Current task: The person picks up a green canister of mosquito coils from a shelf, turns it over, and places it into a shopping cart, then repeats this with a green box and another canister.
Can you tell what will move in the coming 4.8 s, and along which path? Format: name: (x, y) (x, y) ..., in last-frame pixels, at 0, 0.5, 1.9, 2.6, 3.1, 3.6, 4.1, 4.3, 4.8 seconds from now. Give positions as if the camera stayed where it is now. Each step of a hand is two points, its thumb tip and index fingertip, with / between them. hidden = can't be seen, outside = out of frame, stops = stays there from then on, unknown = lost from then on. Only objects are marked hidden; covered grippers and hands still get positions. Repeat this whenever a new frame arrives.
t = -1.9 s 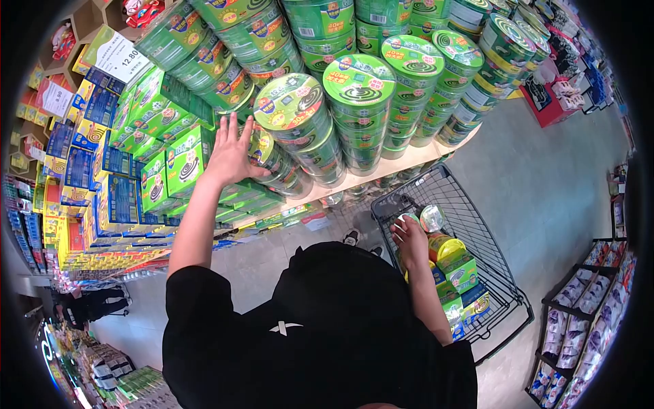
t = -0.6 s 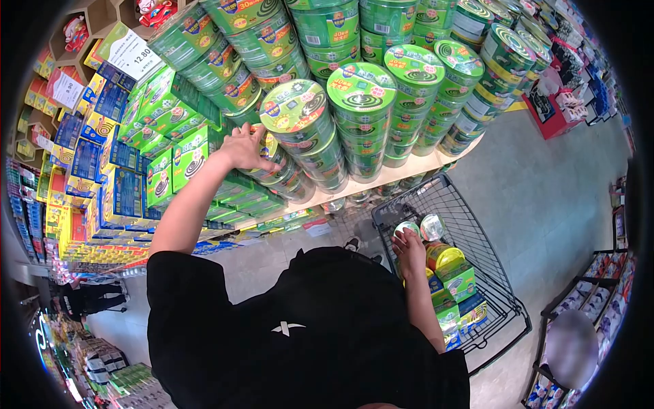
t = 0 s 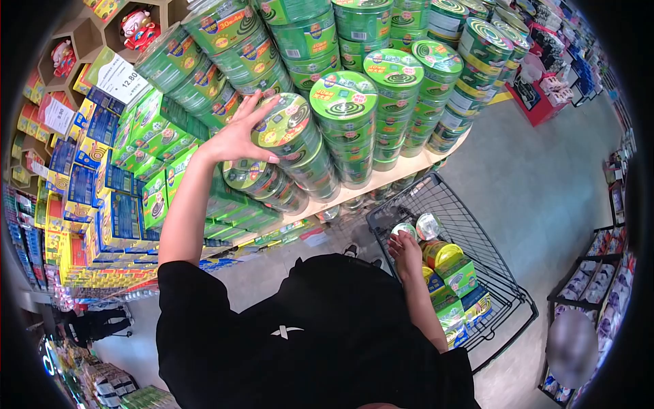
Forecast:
left hand: (275, 162)/(277, 97) (280, 157)/(300, 92) (271, 92)/(280, 105) (280, 90)/(296, 110) (271, 91)/(292, 113) (271, 90)/(289, 110) (272, 93)/(291, 112) (271, 93)/(287, 108) (282, 123)/(275, 90)
right hand: (401, 236)/(399, 232) (400, 239)/(400, 235) (294, 194)/(320, 172) (291, 175)/(321, 164) (311, 164)/(318, 156) (322, 173)/(332, 154) (298, 175)/(325, 152) (300, 172)/(326, 150) (338, 202)/(350, 177)

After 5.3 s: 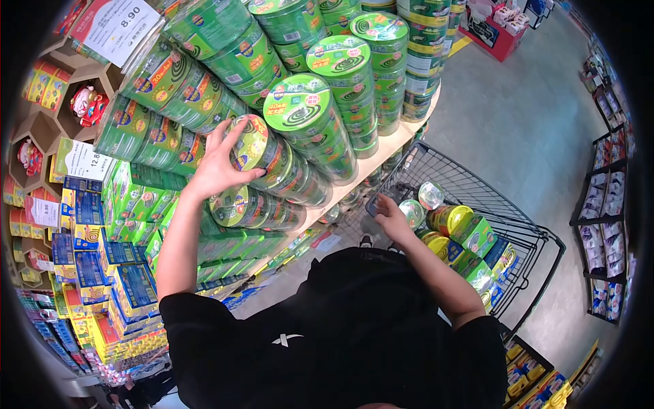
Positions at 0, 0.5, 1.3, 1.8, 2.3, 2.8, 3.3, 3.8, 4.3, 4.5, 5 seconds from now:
bright green coil canister: (411, 213) (411, 213) (411, 213) (411, 213) (411, 213) (411, 213) (410, 214) (407, 217) (422, 200) (433, 180) (438, 190)
left hand: (258, 176)/(245, 118) (260, 181)/(248, 120) (306, 142)/(303, 77) (307, 140)/(303, 78) (394, 226)/(401, 188) (399, 227)/(403, 214) (404, 205)/(399, 200) (402, 210)/(401, 207) (421, 190)/(415, 179) (433, 185)/(432, 165) (430, 189)/(418, 160)
right hand: (376, 217)/(380, 195) (381, 218)/(386, 196) (387, 217)/(395, 197) (380, 218)/(388, 198) (382, 230)/(378, 229) (407, 223)/(407, 222) (414, 218)/(425, 220) (412, 215)/(419, 216) (439, 203)/(434, 206) (452, 193)/(448, 194) (452, 201)/(466, 183)

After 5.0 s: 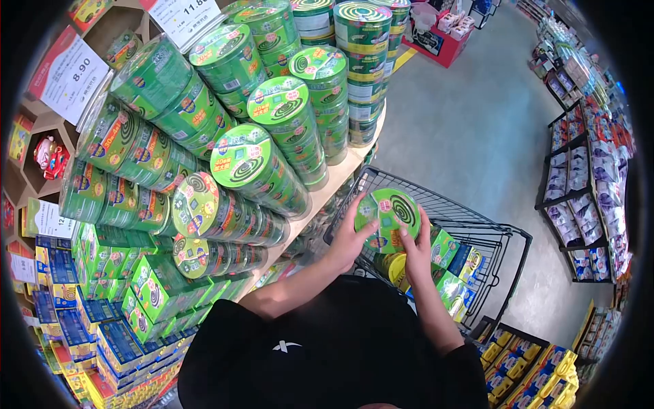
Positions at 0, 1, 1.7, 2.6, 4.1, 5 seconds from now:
bright green coil canister: (387, 220) (394, 247) (396, 250) (390, 254) (390, 230) (322, 45)
left hand: (378, 222)/(365, 194) (317, 110)/(275, 71) (312, 108)/(276, 73) (283, 139)/(313, 76) (381, 274)/(399, 213) (330, 63)/(298, 24)
right hand: (403, 228)/(416, 207) (416, 251)/(411, 230) (416, 255)/(412, 238) (411, 257)/(406, 240) (415, 230)/(409, 209) (426, 241)/(421, 221)

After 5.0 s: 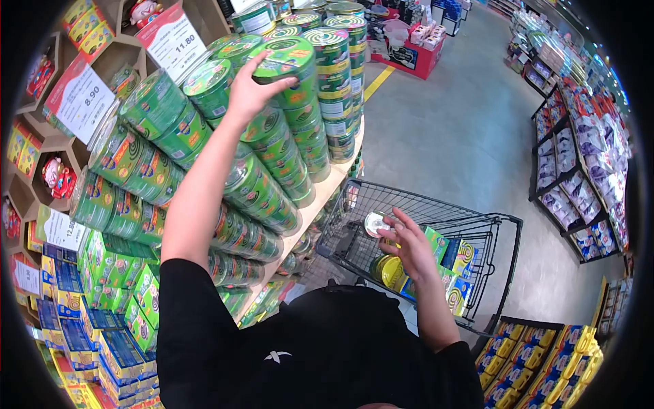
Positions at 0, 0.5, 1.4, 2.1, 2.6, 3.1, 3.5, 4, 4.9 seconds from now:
green mosquito coil box: (445, 282) (445, 282) (445, 282) (445, 282) (445, 282) (445, 282) (445, 282) (445, 282) (433, 272)
left hand: (291, 83)/(266, 55) (294, 76)/(274, 53) (286, 78)/(267, 55) (301, 70)/(280, 53) (304, 68)/(281, 49) (389, 251)/(389, 245) (361, 256)/(361, 253) (346, 255)/(344, 264) (350, 258)/(349, 263)
right hand: (398, 226)/(394, 211) (409, 241)/(404, 231) (401, 239)/(395, 233) (395, 245)/(388, 237) (394, 248)/(387, 242) (379, 245)/(369, 245) (387, 253)/(381, 252) (435, 271)/(457, 268) (427, 277)/(458, 266)

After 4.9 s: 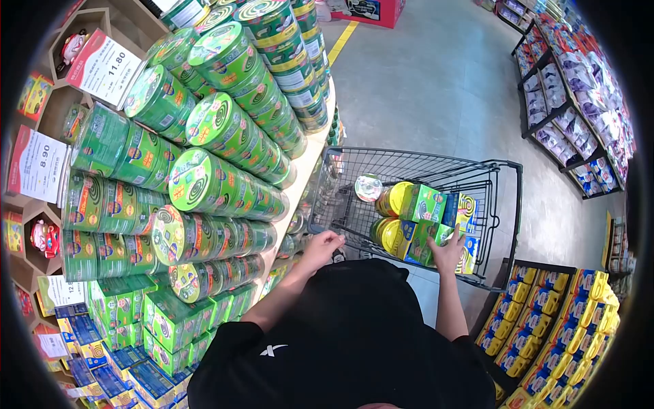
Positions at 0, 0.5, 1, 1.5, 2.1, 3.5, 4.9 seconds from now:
green mosquito coil box: (433, 243) (382, 236) (350, 236) (352, 237) (360, 226) (344, 230) (326, 255)
left hand: (343, 238)/(342, 243) (370, 254)/(356, 213) (338, 239)/(329, 211) (329, 244)/(331, 221) (335, 234)/(337, 231) (332, 239)/(325, 232) (305, 268)/(301, 255)
right hand: (429, 241)/(460, 225) (387, 235)/(414, 196) (369, 228)/(388, 197) (363, 237)/(369, 212) (366, 231)/(373, 211) (357, 224)/(358, 208) (342, 259)/(338, 250)

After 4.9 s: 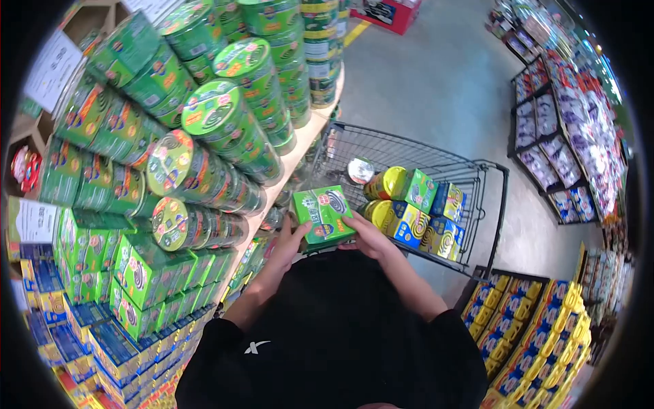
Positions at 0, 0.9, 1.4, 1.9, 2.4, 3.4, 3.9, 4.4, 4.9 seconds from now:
green mosquito coil box: (324, 217) (424, 212) (426, 211) (433, 207) stops
green coil canister with yellowish lid: (360, 171) (360, 171) (360, 171) (360, 169) (361, 169) (323, 198) (262, 224) (255, 238) (276, 245)
left hand: (307, 223)/(299, 213) (314, 217)/(309, 211) (318, 211)/(313, 209) (300, 230)/(299, 235) (297, 244)/(297, 248) (319, 203)/(297, 187) (221, 236)/(239, 222) (218, 252)/(234, 239) (270, 273)/(236, 238)
right hand: (345, 217)/(339, 211) (439, 224)/(434, 219) (436, 214)/(453, 205) (345, 172)/(367, 164) (345, 171)/(368, 155) (317, 226)/(313, 165) (275, 239)/(270, 188) (258, 239)/(258, 210) (286, 234)/(278, 212)

